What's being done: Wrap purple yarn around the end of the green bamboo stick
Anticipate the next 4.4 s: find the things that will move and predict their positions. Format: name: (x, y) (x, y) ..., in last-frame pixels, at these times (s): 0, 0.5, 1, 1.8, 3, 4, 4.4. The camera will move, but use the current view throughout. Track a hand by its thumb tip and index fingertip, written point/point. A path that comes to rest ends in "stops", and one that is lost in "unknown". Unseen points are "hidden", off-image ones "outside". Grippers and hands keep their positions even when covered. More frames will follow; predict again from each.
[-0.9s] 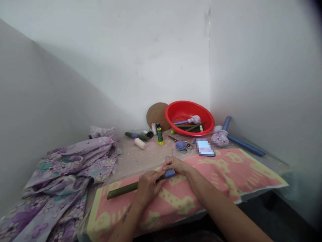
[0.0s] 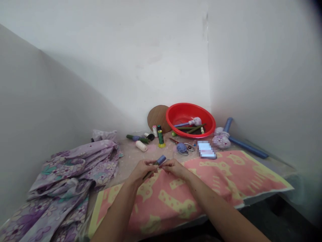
green bamboo stick: (146, 176) (144, 179) (139, 184) (137, 189) (139, 188) (139, 180) (139, 178)
purple yarn: (161, 160) (161, 161) (162, 163) (163, 170) (169, 175) (164, 163) (163, 161)
left hand: (158, 168)/(160, 163) (158, 167)/(160, 164) (159, 170)/(162, 167) (161, 176)/(163, 175) (163, 182)/(164, 174) (160, 171)/(162, 164) (158, 169)/(161, 162)
right hand: (162, 167)/(159, 168) (162, 169)/(160, 171) (163, 169)/(162, 172) (162, 166)/(161, 168) (163, 171)/(163, 172) (164, 168)/(166, 170) (161, 169)/(161, 171)

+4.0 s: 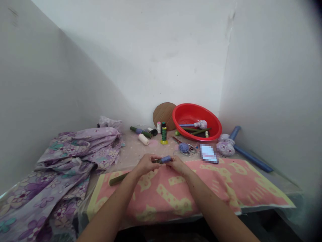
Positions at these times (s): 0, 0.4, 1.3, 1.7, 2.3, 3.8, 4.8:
purple yarn: (166, 159) (164, 157) (164, 159) (164, 157) (164, 158) (163, 166) (167, 170)
left hand: (160, 166)/(163, 160) (159, 164)/(163, 157) (159, 164)/(162, 161) (158, 162)/(163, 159) (159, 164)/(163, 162) (160, 170)/(159, 168) (161, 173)/(161, 171)
right hand: (165, 163)/(166, 166) (162, 164)/(161, 166) (162, 166)/(160, 169) (162, 168)/(161, 173) (163, 166)/(159, 167) (162, 162)/(161, 163) (162, 166)/(163, 168)

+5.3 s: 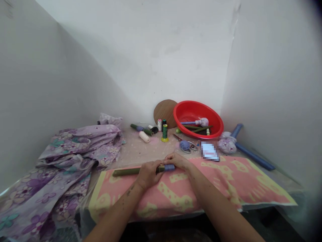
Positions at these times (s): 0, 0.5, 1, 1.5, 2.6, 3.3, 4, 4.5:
purple yarn: (170, 167) (171, 160) (166, 154) (166, 155) (162, 161) (163, 163) (166, 166) (169, 167)
left hand: (163, 172)/(164, 164) (164, 167)/(167, 160) (163, 161)/(165, 159) (163, 161)/(164, 160) (160, 167)/(160, 166) (160, 168)/(162, 165) (161, 170)/(164, 165) (162, 172)/(165, 166)
right hand: (164, 163)/(165, 165) (166, 160)/(166, 161) (164, 162)/(163, 164) (164, 163)/(163, 165) (162, 161)/(161, 162) (161, 158)/(161, 159) (162, 161)/(161, 162) (163, 163)/(163, 164)

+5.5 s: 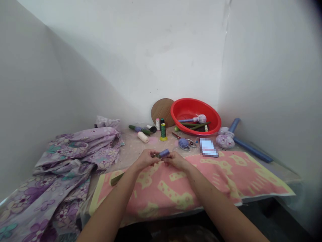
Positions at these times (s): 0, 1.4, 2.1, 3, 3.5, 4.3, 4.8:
purple yarn: (165, 153) (163, 158) (163, 161) (167, 165) (168, 166) (166, 153) (164, 152)
left hand: (159, 160)/(163, 157) (161, 164)/(162, 162) (160, 166)/(161, 164) (161, 169)/(160, 164) (161, 170)/(163, 162) (161, 160)/(163, 156) (159, 158)/(162, 155)

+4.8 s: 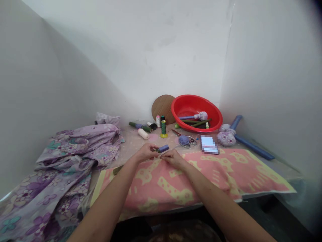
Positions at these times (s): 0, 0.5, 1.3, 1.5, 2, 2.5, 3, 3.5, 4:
purple yarn: (164, 149) (164, 150) (161, 156) (162, 157) (163, 158) (165, 159) (168, 160) (168, 152) (162, 143)
left hand: (159, 155)/(162, 152) (160, 158)/(163, 152) (159, 161)/(162, 159) (159, 161)/(161, 160) (161, 162)/(161, 160) (162, 162)/(160, 161) (162, 164)/(161, 162) (163, 157)/(163, 153) (158, 148)/(159, 147)
right hand: (162, 157)/(160, 160) (163, 158)/(159, 160) (163, 155)/(162, 157) (162, 154)/(162, 156) (162, 154)/(162, 155) (162, 156)/(162, 157) (163, 157)/(163, 158) (165, 155)/(166, 157) (163, 153)/(159, 152)

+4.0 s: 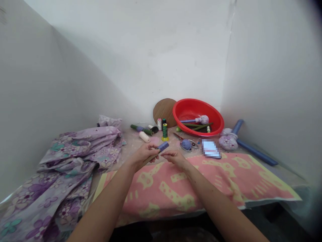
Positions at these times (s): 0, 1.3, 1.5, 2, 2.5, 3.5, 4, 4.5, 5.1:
green bamboo stick: (146, 161) (140, 170) (139, 171) (139, 172) (138, 169) (140, 168) (142, 169) (142, 168) (145, 163)
purple yarn: (164, 147) (163, 156) (164, 157) (161, 160) (164, 163) (168, 166) (169, 168) (167, 161) (165, 153)
left hand: (160, 151)/(161, 151) (160, 164)/(162, 161) (162, 165)/(163, 164) (162, 166)/(163, 164) (161, 168)/(163, 164) (163, 169)/(166, 165) (164, 173)/(165, 166) (164, 167)/(164, 159) (162, 161)/(163, 154)
right hand: (164, 156)/(161, 156) (164, 162)/(161, 163) (164, 162)/(162, 164) (163, 160)/(163, 161) (163, 160)/(162, 161) (164, 163)/(164, 164) (165, 163)/(164, 164) unknown

